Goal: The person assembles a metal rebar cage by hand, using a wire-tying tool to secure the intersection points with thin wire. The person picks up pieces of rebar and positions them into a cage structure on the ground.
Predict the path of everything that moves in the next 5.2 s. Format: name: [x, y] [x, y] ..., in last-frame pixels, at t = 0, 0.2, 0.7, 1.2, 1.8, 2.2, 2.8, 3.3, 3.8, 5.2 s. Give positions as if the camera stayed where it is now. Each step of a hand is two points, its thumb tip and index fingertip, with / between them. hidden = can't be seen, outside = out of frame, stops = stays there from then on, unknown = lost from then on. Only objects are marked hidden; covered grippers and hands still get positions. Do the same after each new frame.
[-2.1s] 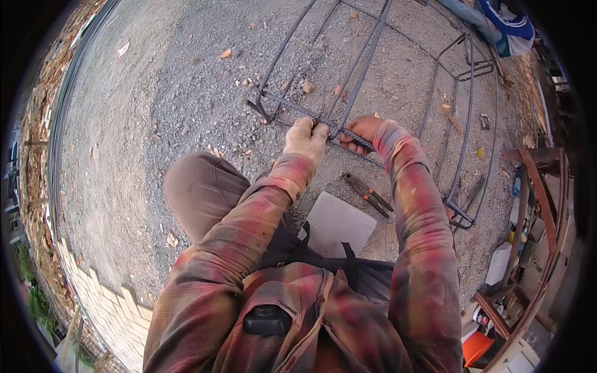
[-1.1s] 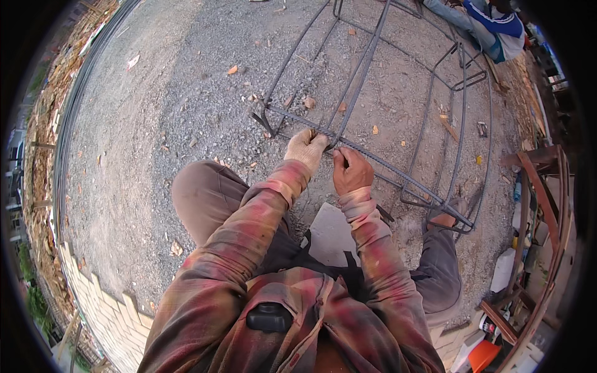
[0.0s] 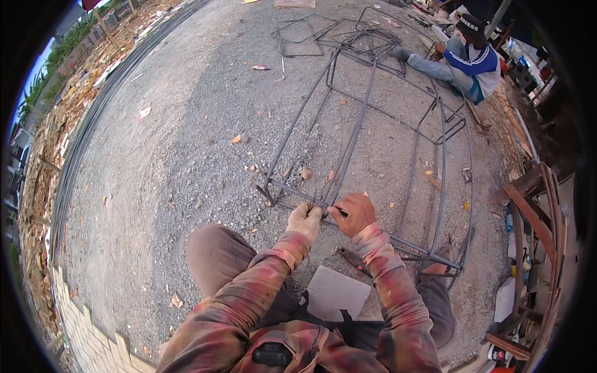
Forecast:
thin tie wire: [314, 208] [318, 208] [313, 207] [317, 207] [297, 204] [282, 204] [123, 147] [175, 192] hidden [336, 208]
left hand: [318, 209]/[316, 213] [321, 208]/[321, 211] [321, 207]/[319, 210] [321, 205]/[321, 207] [303, 203]/[301, 207] [289, 204]/[287, 207] [190, 187]/[195, 184] [177, 204]/[177, 202] [310, 246]/[306, 250] [340, 218]/[328, 220]
right hand: [331, 210]/[337, 209] [344, 204]/[347, 205] [350, 208]/[350, 205] [331, 224]/[334, 216] [344, 198]/[347, 193] [369, 202]/[368, 200] [382, 195]/[380, 195] [372, 207]/[370, 205] [358, 220]/[358, 215] [345, 193]/[348, 193]

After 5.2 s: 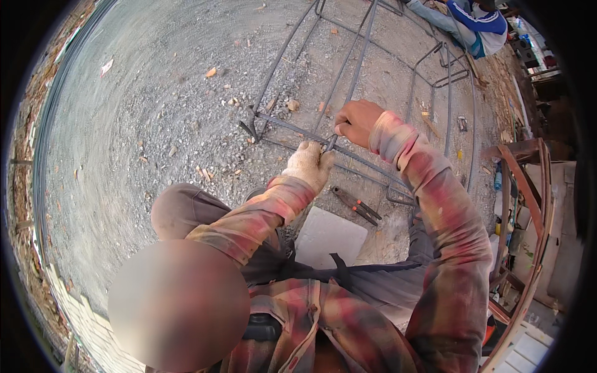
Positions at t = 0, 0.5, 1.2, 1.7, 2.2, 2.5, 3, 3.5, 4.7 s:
thin tie wire: [329, 144] [319, 148] [325, 160] [315, 170] [328, 156] [323, 152] [327, 146] [328, 144] [327, 157]
left hand: [334, 155]/[319, 157] [323, 158]/[311, 158] [322, 157]/[313, 160] [330, 150]/[321, 161] [331, 150]/[322, 163] [328, 149]/[318, 162] [330, 148]/[316, 156] [332, 149]/[320, 155] [336, 141]/[334, 148]
right hand: [341, 127]/[343, 128] [338, 143]/[339, 145] [337, 166]/[338, 164] [332, 169]/[332, 163] [342, 155]/[343, 147] [334, 154]/[334, 151] [331, 139]/[332, 136] [334, 137]/[340, 139] [318, 160]/[321, 153]

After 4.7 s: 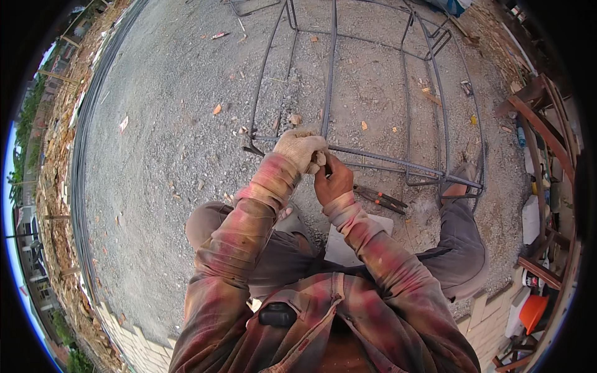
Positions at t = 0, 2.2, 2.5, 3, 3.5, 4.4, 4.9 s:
pliers with black and orange handles: [379, 199] [346, 191] [340, 190] [336, 191] [342, 191] [318, 206] [323, 211]
thin tie wire: [324, 159] [319, 160] [321, 159] [321, 159] [321, 158] [322, 171] [316, 173]
left hand: [326, 142]/[326, 149] [321, 162]/[320, 164] [322, 161]/[321, 163] [324, 162]/[322, 164] [324, 161]/[322, 162] [340, 190]/[329, 193] [329, 177]/[333, 190]
right hand: [317, 164]/[319, 157] [363, 219]/[355, 206] [356, 216]/[351, 211] [350, 218]/[350, 219] [352, 213]/[351, 214] [295, 242]/[297, 234] [332, 243]/[304, 239]

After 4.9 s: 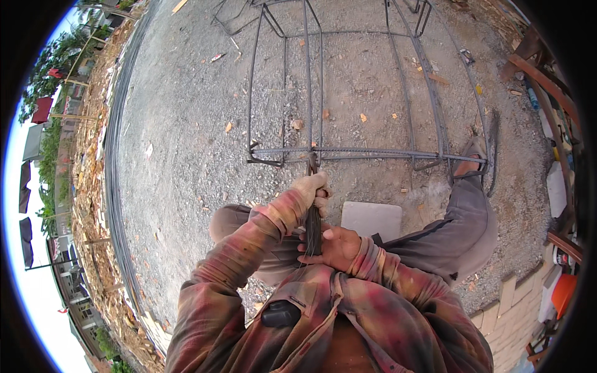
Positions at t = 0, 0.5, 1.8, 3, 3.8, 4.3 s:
pliers with black and orange handles: [313, 207] [319, 207] [317, 198] [302, 207] [303, 205] [322, 188]
left hand: [324, 175]/[332, 186] [319, 164]/[327, 179] [315, 159]/[325, 172] [327, 178]/[319, 191] [314, 162]/[321, 171] [315, 171]/[317, 169]
right hand: [323, 235]/[302, 233] [311, 215]/[306, 226] [305, 219]/[307, 219] [287, 220]/[285, 225] [296, 215]/[287, 227] [314, 226]/[312, 216]

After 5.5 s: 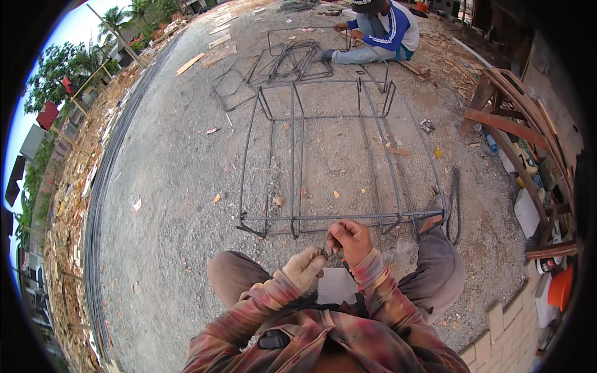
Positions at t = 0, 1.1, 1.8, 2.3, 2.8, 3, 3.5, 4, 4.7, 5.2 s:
thin tie wire: [325, 251] [292, 253] [297, 255] [302, 194] [316, 195] [319, 208] hidden hidden hidden hidden
left hand: [323, 260]/[326, 263] [437, 365]/[438, 363] outside [298, 203]/[299, 201] [317, 203]/[322, 211] [318, 217]/[324, 223] [141, 231]/[143, 234] [143, 325]/[145, 331] [105, 149]/[106, 152] [152, 103]/[151, 109]
right hand: [333, 225]/[331, 234] [291, 242]/[289, 254] [299, 245]/[294, 255] [305, 181]/[305, 191] [313, 172]/[319, 185] [310, 186]/[324, 195] [447, 286]/[456, 301] [284, 233]/[289, 234] [194, 102]/[196, 107] [219, 141]/[223, 148]

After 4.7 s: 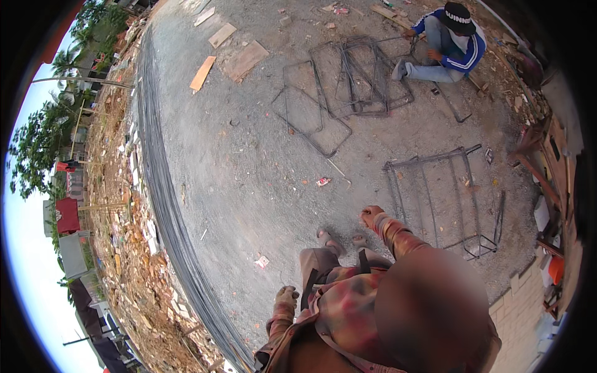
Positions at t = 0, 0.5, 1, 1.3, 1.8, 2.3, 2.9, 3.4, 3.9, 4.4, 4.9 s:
bunch of bent rebar stirrups: [381, 78] [381, 78] [381, 78] [381, 78] [374, 77] [372, 71] [327, 40] [306, 13] [324, 36] [412, 195] [472, 356]
left hand: [290, 288]/[292, 289] [280, 206]/[281, 211] [295, 164]/[292, 166] [304, 164]/[301, 166] [302, 159]/[299, 160] [304, 160]/[300, 162] [305, 164]/[302, 167] [280, 123]/[278, 126] [277, 97]/[276, 102] [360, 164]/[367, 161] [454, 301]/[454, 288]
right hand: [361, 216]/[362, 218] [396, 245]/[398, 247] [380, 139]/[381, 142] [388, 113]/[393, 114] [384, 110]/[391, 113] [381, 108]/[384, 108] [352, 83]/[355, 82] [339, 54]/[343, 54] [334, 89]/[343, 86] [396, 175]/[405, 169] [411, 278]/[431, 287]

